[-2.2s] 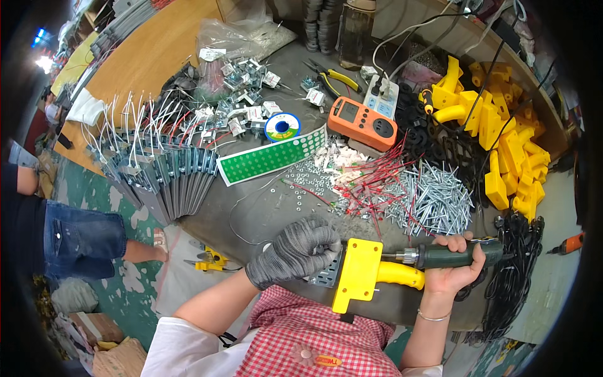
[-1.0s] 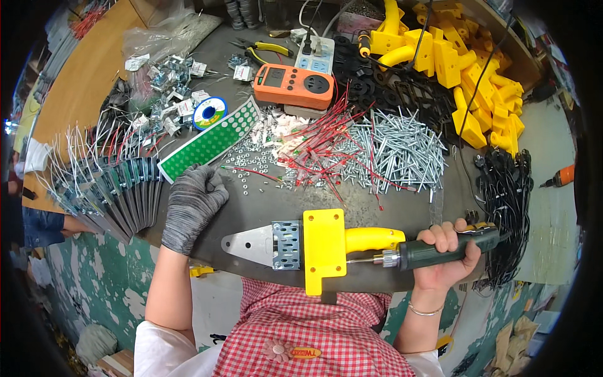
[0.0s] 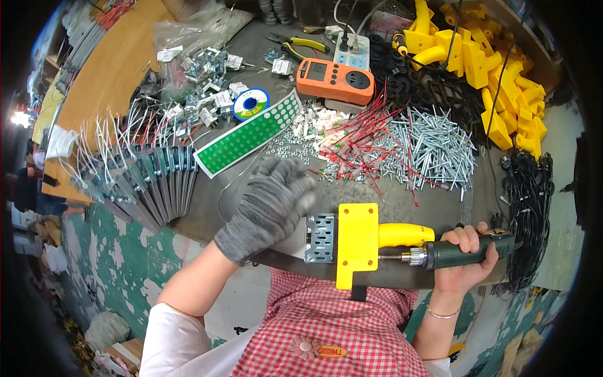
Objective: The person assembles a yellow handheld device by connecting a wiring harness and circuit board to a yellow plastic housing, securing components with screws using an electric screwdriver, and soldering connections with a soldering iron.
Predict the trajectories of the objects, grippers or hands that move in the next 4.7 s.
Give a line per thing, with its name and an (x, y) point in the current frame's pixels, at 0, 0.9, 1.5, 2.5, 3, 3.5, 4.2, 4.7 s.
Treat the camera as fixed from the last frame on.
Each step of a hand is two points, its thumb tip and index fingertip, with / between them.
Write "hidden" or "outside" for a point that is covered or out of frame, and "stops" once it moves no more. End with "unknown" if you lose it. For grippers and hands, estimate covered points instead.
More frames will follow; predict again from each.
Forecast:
yellow handheld device with metal plate and cord: (358, 238) (361, 246) (360, 240) (358, 245) (356, 244) (355, 244) (346, 243) (349, 240)
dark green electric screwdriver: (459, 252) (453, 256) (454, 253) (451, 256) (450, 257) (449, 257) (520, 226) (509, 235)
left hand: (310, 207)/(316, 181) (340, 269)/(359, 231) (293, 192)/(288, 183) (321, 273)/(319, 269) (321, 272)/(321, 264) (322, 272)/(320, 268) (321, 289)/(321, 247) (335, 291)/(337, 236)
right hand: (494, 245)/(486, 226) (492, 245)/(485, 227) (493, 245)/(485, 224) (494, 247)/(483, 229) (489, 251)/(481, 234) (489, 250)/(479, 233) (513, 231)/(525, 231) (451, 145)/(449, 123)

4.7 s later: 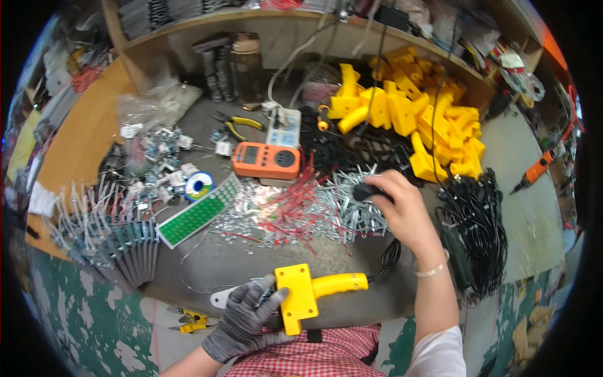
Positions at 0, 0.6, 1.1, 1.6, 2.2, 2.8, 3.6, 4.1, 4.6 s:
yellow handheld device with metal plate and cord: (297, 293) (296, 268) (291, 264) (283, 269) (279, 271) (286, 271) (290, 270) (291, 268) (286, 263)
left hand: (291, 336)/(283, 291) (309, 318)/(298, 271) (299, 310)/(294, 265) (280, 293)/(259, 263) (272, 294)/(264, 256) (284, 302)/(266, 260) (288, 303)/(271, 259) (288, 297)/(273, 255) (281, 288)/(269, 253)
right hand: (375, 201)/(371, 183) (286, 159)/(283, 150) (303, 155)/(305, 146) (361, 149)/(369, 150) (335, 292)/(344, 280) (309, 284)/(303, 276) (310, 277)/(306, 279) (299, 288)/(301, 284) (313, 267)/(308, 267)

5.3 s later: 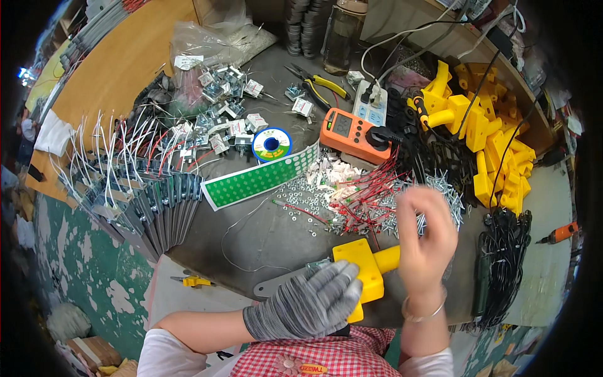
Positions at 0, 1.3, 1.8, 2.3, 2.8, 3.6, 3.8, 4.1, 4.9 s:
yellow handheld device with metal plate and cord: (363, 270) (359, 275) (359, 275) (359, 275) (359, 275) (341, 260) (339, 259) (336, 256) (188, 285)
green dot sticker sheet: (261, 178) (261, 178) (300, 192) (309, 195) (264, 171) (250, 164) stops
left hand: (348, 312)/(353, 281) (375, 193)/(361, 161) (305, 199)/(300, 184) (318, 204)/(318, 186) (272, 183)/(262, 159) (392, 264)/(405, 232) (387, 263)/(405, 232) (385, 267)/(407, 239) (191, 307)/(189, 298)
right hand: (399, 207)/(397, 200) (397, 146)/(406, 133) (335, 183)/(334, 177) (336, 197)/(337, 191) (380, 253)/(389, 254) (417, 188)/(431, 179) (419, 166)/(424, 158) (443, 173)/(445, 165) (449, 157)/(449, 154)

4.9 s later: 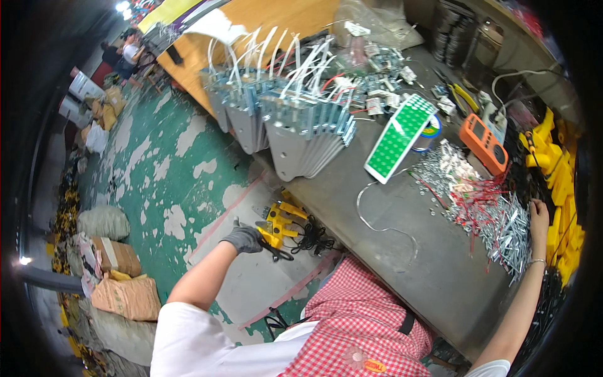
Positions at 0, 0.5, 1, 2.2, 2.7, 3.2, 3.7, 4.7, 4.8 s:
yellow handheld device with metal plate and cord: (261, 232) (248, 241) (261, 231) stops
translucent brown water bottle: (481, 57) (481, 57) (481, 57) (481, 57) (481, 57) (481, 57) (479, 62) (537, 321) (532, 328)
metal heating plate with white wires: hidden hidden hidden (445, 281) (449, 282) (434, 277) hidden hidden hidden
black plastic spacer frame: hidden hidden hidden (485, 299) (458, 297) hidden hidden hidden hidden
left hand: (258, 251)/(259, 243) (254, 257)/(250, 247) (302, 234)/(314, 218) (460, 300)/(464, 288) (447, 315)/(472, 277) (446, 315)/(462, 294) (466, 276)/(486, 269) unknown
right hand: (535, 204)/(535, 202) (542, 200)/(542, 210) (552, 211)/(555, 208) (485, 311)/(487, 299) (476, 296)/(486, 272) (513, 235)/(518, 211) (465, 54)/(495, 59) (516, 321)/(554, 279) (510, 333)/(549, 292)

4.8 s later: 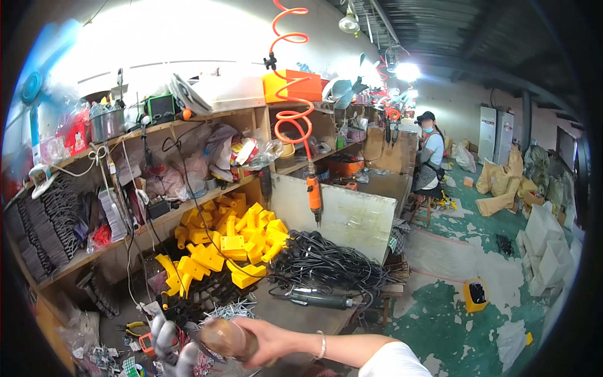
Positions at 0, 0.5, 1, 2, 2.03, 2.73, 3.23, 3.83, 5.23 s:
translucent brown water bottle: (245, 344) (274, 342) (258, 332) (266, 333) (267, 333) (232, 298) (229, 282) (223, 272) (222, 360)
tan bottle lid: (220, 336) (274, 327) (248, 304) (202, 288) (203, 292) (187, 351) (187, 356) (186, 359) outside
left hand: outside/(194, 342) (283, 361)/(282, 322) (259, 338)/(253, 306) (214, 303)/(223, 292) (205, 303)/(219, 295) (161, 359)/(194, 350) (151, 352)/(184, 341) (152, 357)/(182, 343) outside/(157, 368)
right hand: (247, 364)/(224, 331) (272, 367)/(247, 334) (256, 350)/(246, 315) (267, 356)/(254, 323) (268, 356)/(255, 322) (250, 336)/(235, 303) (251, 319)/(236, 304) (247, 309)/(233, 299) outside/(205, 355)

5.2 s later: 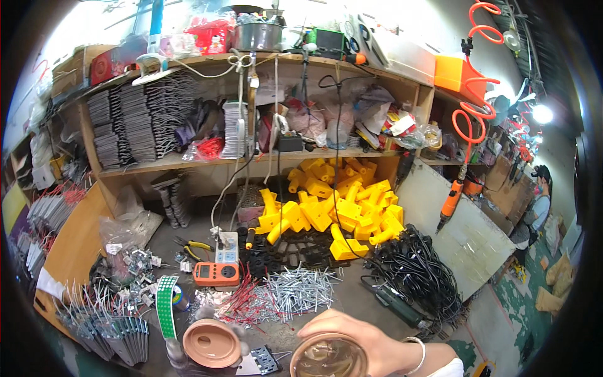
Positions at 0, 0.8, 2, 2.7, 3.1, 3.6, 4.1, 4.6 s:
translucent brown water bottle: (329, 359) (398, 357) (334, 353) (191, 199) (211, 196) (199, 205) stops
tan bottle lid: (211, 343) (410, 344) (331, 336) (183, 182) (206, 179) (195, 185) stops
metal heating plate with white wires: (254, 363) (254, 363) (254, 363) (254, 363) (254, 363) (254, 363) (239, 367) (240, 366)
left hand: (168, 350)/(213, 317) (413, 353)/(421, 320) outside/(294, 308) (208, 375)/(199, 363) (202, 370)/(194, 358) outside/(198, 364) (286, 375)/(276, 348) (286, 371)/(275, 348)
right hand: outside/(304, 343) (376, 360)/(373, 341) (325, 344)/(323, 329) (180, 207)/(194, 188) (199, 200)/(215, 191) (188, 228)/(191, 212) (299, 365)/(293, 350) (311, 322)/(310, 315)

